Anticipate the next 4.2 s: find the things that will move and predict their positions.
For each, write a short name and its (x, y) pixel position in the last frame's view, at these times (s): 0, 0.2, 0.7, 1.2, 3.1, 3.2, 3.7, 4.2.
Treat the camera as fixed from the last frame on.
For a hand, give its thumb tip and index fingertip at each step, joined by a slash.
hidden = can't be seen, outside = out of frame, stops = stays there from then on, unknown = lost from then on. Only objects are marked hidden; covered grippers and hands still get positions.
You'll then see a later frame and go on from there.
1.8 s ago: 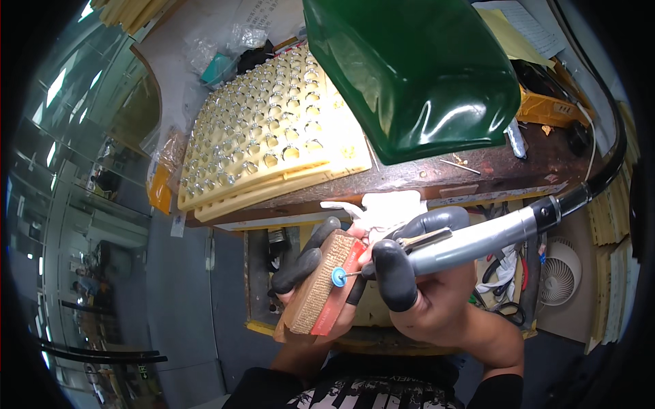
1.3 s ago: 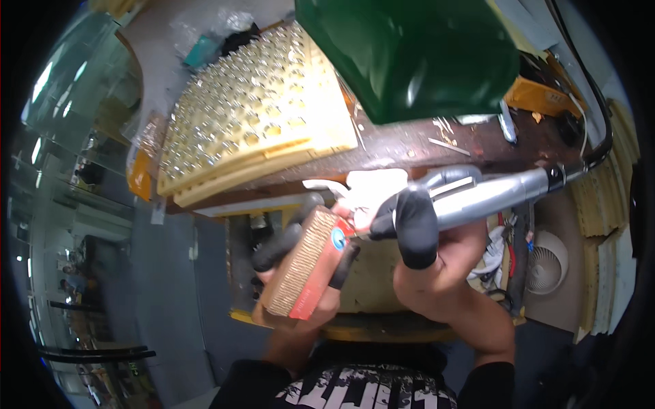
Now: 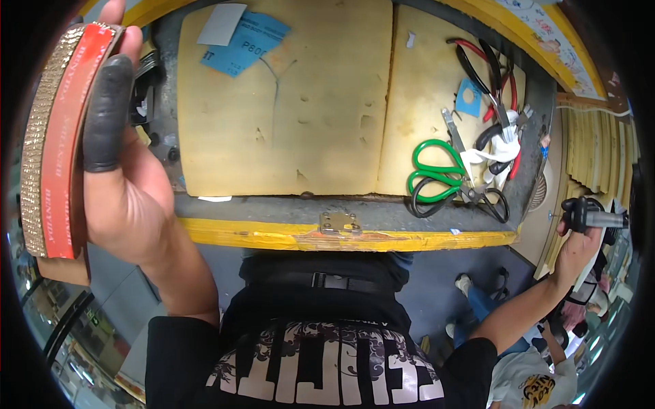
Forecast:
wooden block with gold pieces and red tape: (59, 148) (70, 145) (73, 146) (70, 157) (79, 157) (81, 160) (65, 187) (74, 195)
silver rotary tool handpiece: (602, 219) (590, 210) hidden hidden hidden hidden hidden hidden
metal tweezers: (456, 141) (456, 141) (456, 141) (456, 141) (458, 118) (444, 115) (363, 91) (278, 81)
large yellow foam pad: (287, 102) (287, 102) (287, 102) (287, 102) (287, 102) (287, 102) (287, 102) (237, 68)
left hand: (90, 101)/(99, 31) (94, 102)/(105, 34) (98, 108)/(114, 42) (91, 129)/(107, 60) (115, 120)/(106, 63) (113, 121)/(101, 64) (86, 148)/(69, 99) (84, 173)/(74, 123)
right hand: (579, 212)/(580, 204) (563, 214)/(564, 200) (530, 187)/(531, 176) (519, 180)/(520, 168) (466, 173)/(479, 161) (468, 173)/(480, 158) (412, 160)/(410, 134) (366, 96)/(366, 77)

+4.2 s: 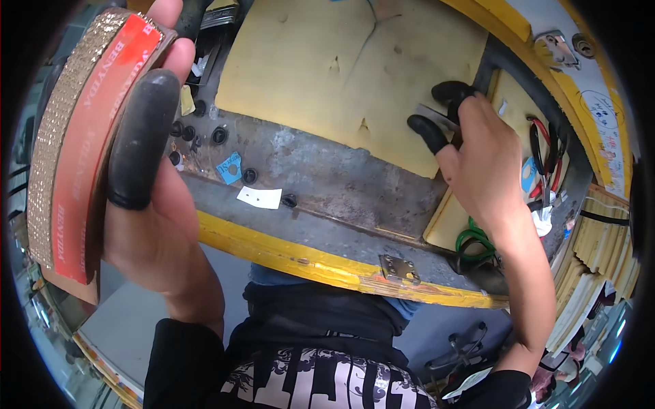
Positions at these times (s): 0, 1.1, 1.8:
wooden block with gold pieces and red tape: (82, 148) (100, 131) (104, 138)
metal tweezers: (438, 117) (489, 237) (502, 213)
left hand: (110, 117)/(122, 35) (133, 91)/(169, 19) (119, 114)/(149, 37)
right hand: (449, 146)/(457, 128) (491, 253)/(504, 226) (512, 230)/(521, 218)

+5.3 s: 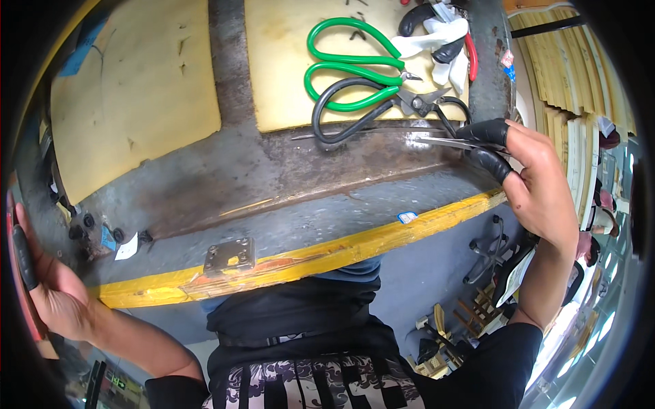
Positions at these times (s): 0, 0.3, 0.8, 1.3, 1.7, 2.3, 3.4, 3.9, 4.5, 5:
metal tweezers: (461, 143) (444, 142) (324, 194) (313, 183) (272, 159) (274, 191) (150, 233) (147, 230) (140, 233) (129, 161)
small white paper slip: (127, 247) (127, 247) (127, 247) (127, 247) (127, 247) (127, 247) (127, 247) (126, 251) (101, 236) (82, 223)
rolled black finger cot: (145, 237) (145, 237) (145, 237) (145, 237) (145, 237) (145, 237) (145, 237) (133, 243) (120, 248) (89, 224)
right hand: (507, 169)/(481, 143) (498, 172)/(464, 138) (386, 201)/(379, 188) (377, 184)/(370, 171) (344, 156)/(341, 146) (338, 186)/(323, 171) (192, 211)/(171, 204) (184, 211)/(161, 208) (172, 210)/(150, 209) (156, 160)/(124, 146)

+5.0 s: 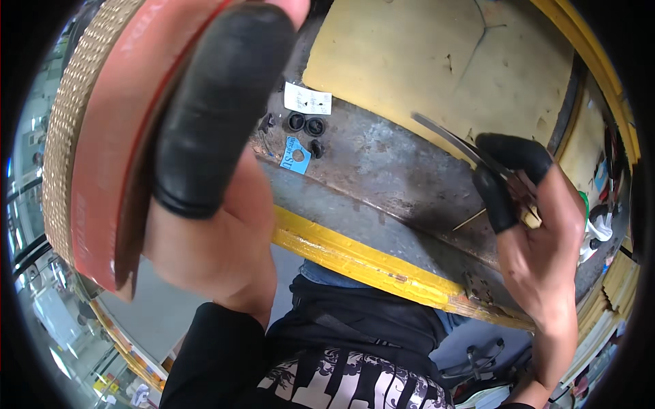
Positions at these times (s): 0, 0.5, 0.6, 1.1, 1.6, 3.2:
wooden block with gold pieces and red tape: (102, 138) (65, 131) (67, 128) (97, 80) (125, 72) hidden
metal tweezers: (466, 149) (475, 197) (479, 194) (554, 159) (518, 131) (568, 277)
left hand: (173, 96)/outside (54, 150)/(97, 32) (74, 147)/(108, 29) (135, 92)/outside (191, 32)/outside unknown
right hand: (498, 187)/(494, 149) (507, 254)/(511, 239) (513, 253)/(514, 231) (571, 214)/(572, 189) (540, 206)/(543, 187) (568, 302)/(568, 301)

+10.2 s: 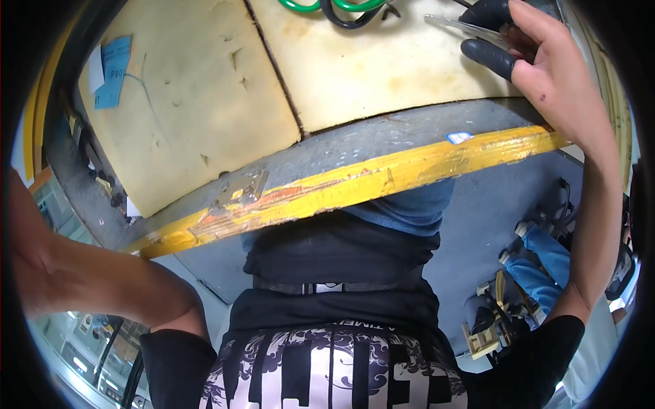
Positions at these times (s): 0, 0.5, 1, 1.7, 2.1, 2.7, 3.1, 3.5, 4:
metal tweezers: (473, 30) (453, 30) (454, 78) stops
right hand: (490, 65)/(486, 41) (521, 66)/(512, 56) unknown

